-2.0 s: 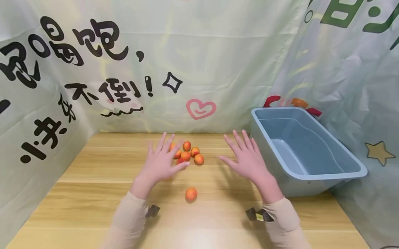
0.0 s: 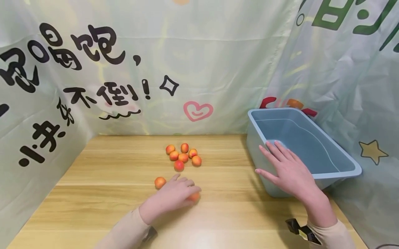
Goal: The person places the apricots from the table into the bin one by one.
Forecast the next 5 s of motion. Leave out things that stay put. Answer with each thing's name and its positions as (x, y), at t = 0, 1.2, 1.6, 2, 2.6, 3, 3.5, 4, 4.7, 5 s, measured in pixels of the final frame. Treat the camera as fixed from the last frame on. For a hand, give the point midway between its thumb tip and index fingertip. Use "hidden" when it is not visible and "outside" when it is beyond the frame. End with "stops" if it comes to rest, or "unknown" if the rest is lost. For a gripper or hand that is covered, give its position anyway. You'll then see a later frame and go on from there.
orange apricot: (195, 196) (209, 160) (218, 150) (226, 139) (246, 128) (258, 124) (264, 124) hidden hidden hidden
left hand: (200, 198) (216, 162) (225, 151) (232, 139) (252, 128) (265, 125) (270, 125) (269, 127) (265, 134) (261, 136)

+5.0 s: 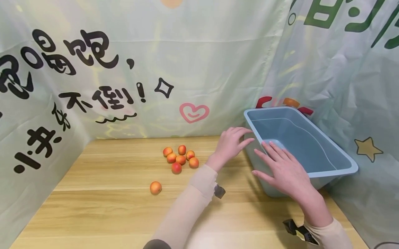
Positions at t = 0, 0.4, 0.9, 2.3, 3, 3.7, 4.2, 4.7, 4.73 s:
orange apricot: (156, 187) (156, 187) (156, 187) (156, 187) (156, 187) (156, 187) (159, 185) (165, 179) (166, 179)
left hand: (256, 136) (245, 139) (229, 146) (184, 171) (166, 179) (162, 188) (165, 186) (172, 179) (172, 179)

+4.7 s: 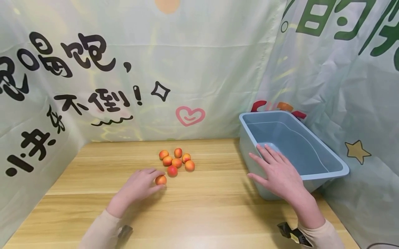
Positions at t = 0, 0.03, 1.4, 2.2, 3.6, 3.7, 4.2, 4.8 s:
orange apricot: (161, 181) (161, 181) (196, 159) (215, 139) (254, 127) (254, 129) hidden hidden
left hand: (167, 182) (168, 181) (202, 161) (222, 140) (258, 129) (259, 129) (256, 131) (253, 139)

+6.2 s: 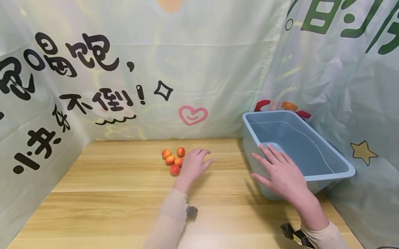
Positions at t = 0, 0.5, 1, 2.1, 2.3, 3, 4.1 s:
orange apricot: (192, 165) (192, 165) (195, 165) (205, 160) (209, 158) (224, 150) (242, 132)
left hand: (215, 157) (202, 161) (201, 165) (212, 160) (216, 159) (233, 149) (250, 132)

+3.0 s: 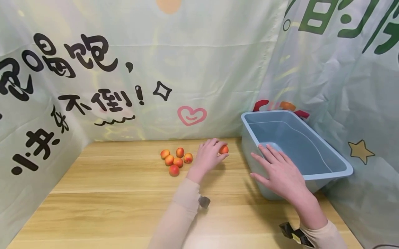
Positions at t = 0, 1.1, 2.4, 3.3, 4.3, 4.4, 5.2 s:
orange apricot: (223, 149) (241, 131) (257, 128) hidden hidden hidden hidden
left hand: (232, 149) (248, 132) (265, 128) (257, 133) (236, 143) (231, 144) (210, 150)

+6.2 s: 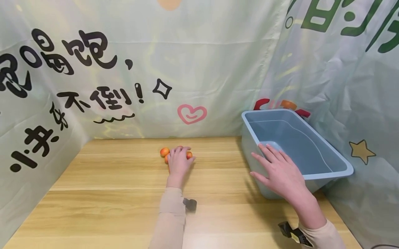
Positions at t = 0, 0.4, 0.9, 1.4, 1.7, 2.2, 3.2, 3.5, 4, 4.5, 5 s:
orange apricot: (189, 156) (189, 156) (192, 157) (195, 156) (199, 155) (208, 153) (229, 144) (234, 136) (245, 125) (252, 122) (259, 137)
left hand: (196, 153) (194, 156) (197, 157) (200, 156) (204, 154) (214, 152) (235, 144) (240, 136) (250, 125) (259, 123) (264, 125)

